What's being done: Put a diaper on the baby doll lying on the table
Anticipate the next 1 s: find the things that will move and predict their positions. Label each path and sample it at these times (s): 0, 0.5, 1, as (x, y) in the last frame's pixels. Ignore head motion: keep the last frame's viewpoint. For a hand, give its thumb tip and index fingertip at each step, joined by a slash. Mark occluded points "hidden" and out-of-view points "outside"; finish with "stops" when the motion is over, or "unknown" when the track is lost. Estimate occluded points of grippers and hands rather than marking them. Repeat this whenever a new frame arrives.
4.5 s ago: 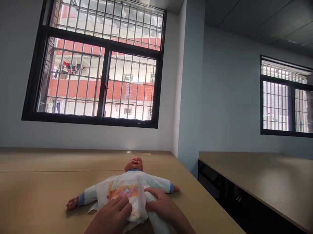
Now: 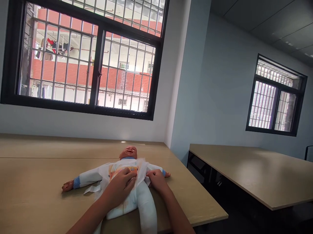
left hand: (135, 176)/(136, 182) (140, 176)/(143, 179) (147, 181)/(149, 185)

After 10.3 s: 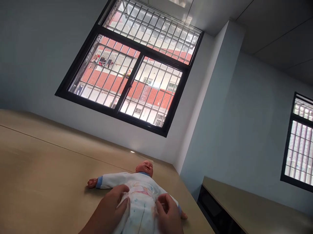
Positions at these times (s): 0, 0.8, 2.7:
white diaper with orange printed band: (140, 209) (140, 217) (141, 201)
left hand: (131, 197)/(133, 193) (129, 204)/(121, 217) (118, 179)/(121, 182)
right hand: (154, 200)/(155, 199) (158, 209)/(153, 215) (163, 200)/(161, 200)

